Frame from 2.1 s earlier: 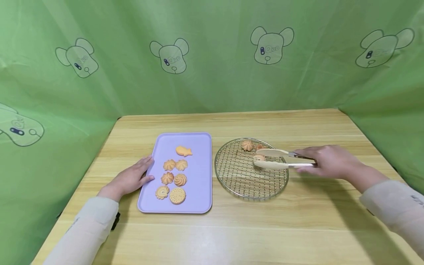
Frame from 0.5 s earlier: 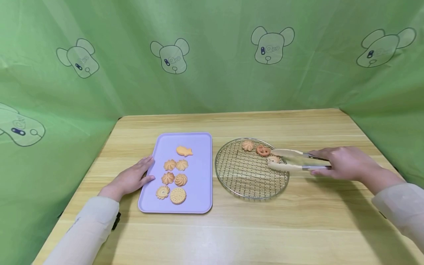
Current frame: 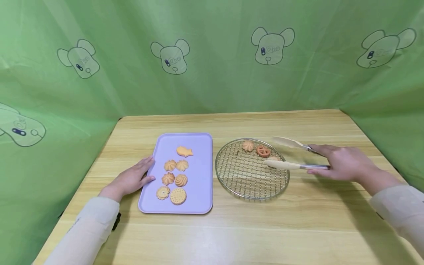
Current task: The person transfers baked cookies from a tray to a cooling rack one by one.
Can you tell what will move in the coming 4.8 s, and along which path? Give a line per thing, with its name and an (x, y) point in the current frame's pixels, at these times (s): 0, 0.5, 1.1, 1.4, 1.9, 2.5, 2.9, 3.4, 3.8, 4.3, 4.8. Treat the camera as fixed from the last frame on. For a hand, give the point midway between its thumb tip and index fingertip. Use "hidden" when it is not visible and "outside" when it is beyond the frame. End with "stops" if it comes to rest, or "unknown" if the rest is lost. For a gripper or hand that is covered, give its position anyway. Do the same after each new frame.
cream-tipped metal tongs: (303, 158) (299, 152) (283, 145) (276, 144) (262, 144) (242, 150) (228, 158) (216, 167) (210, 175) (206, 184) (203, 187)
right hand: (318, 158) (310, 152) (295, 145) (287, 143) (273, 145) (254, 150) (242, 157) (230, 166) (225, 173) (222, 182) (218, 185)

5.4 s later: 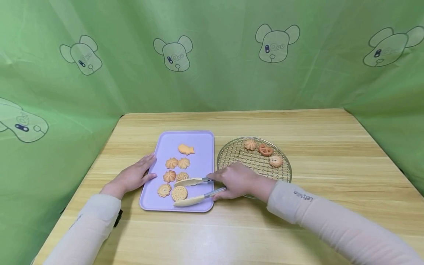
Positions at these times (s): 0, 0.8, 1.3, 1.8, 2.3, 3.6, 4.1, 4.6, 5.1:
cream-tipped metal tongs: (205, 188) (207, 182) (219, 172) (231, 165) (244, 162) (270, 159) (278, 158) (284, 159) (285, 158)
round patterned biscuit: (180, 194) (181, 188) (193, 175) (205, 166) (219, 162) (245, 157) (253, 157) (258, 159) (258, 160)
right hand: (220, 186) (224, 181) (236, 171) (247, 166) (260, 162) (288, 159) (294, 159) (300, 160) (301, 159)

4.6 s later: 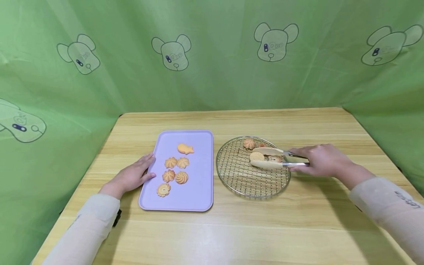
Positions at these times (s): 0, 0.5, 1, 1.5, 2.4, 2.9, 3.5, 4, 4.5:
cream-tipped metal tongs: (283, 158) (284, 157) (281, 155) (274, 156) (248, 158) (230, 160) (215, 165) (209, 171) (206, 176)
right hand: (299, 159) (300, 158) (297, 156) (289, 156) (261, 157) (244, 159) (231, 164) (224, 171) (222, 175)

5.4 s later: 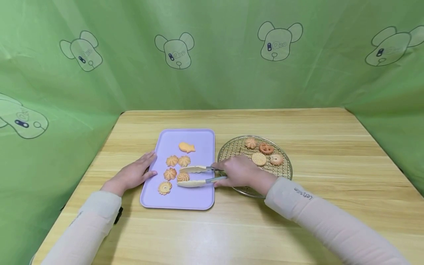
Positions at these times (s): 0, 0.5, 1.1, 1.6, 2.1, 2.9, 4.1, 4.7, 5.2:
cream-tipped metal tongs: (207, 176) (208, 175) (216, 167) (227, 162) (241, 157) (254, 155) (263, 156) (262, 153) (261, 151)
spiral swirl cookie: (183, 177) (183, 177) (189, 168) (201, 161) (215, 154) (230, 151) (239, 151) stops
right hand: (223, 174) (224, 174) (232, 167) (244, 164) (258, 159) (272, 157) (278, 156) (278, 155) (275, 153)

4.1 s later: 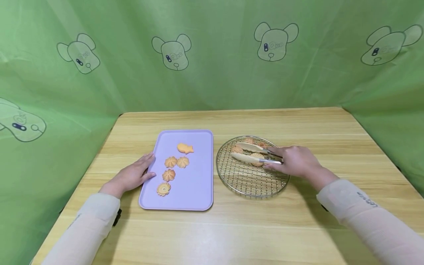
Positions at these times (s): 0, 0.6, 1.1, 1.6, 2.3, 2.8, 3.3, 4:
cream-tipped metal tongs: (261, 156) (260, 153) (259, 151) (254, 151) (236, 153) (223, 156) (208, 163) (196, 175)
right hand: (276, 156) (276, 154) (273, 153) (268, 153) (250, 154) (237, 157) (224, 162) (212, 174)

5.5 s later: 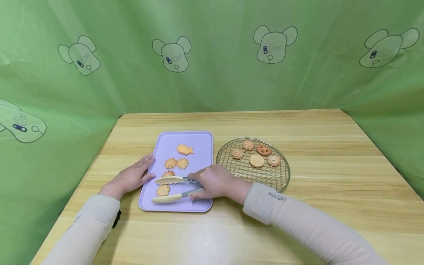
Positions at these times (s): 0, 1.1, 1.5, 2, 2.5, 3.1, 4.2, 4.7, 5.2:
cream-tipped metal tongs: (184, 188) (190, 181) (199, 176) (211, 172) (222, 168) (233, 163) (247, 161) stops
scalloped cookie with dark specks: (163, 191) (168, 186) (177, 179) (188, 174) (198, 169) (210, 162) (225, 159) stops
right hand: (200, 186) (207, 180) (216, 176) (228, 172) (238, 169) (250, 165) (264, 163) (265, 163) (261, 162)

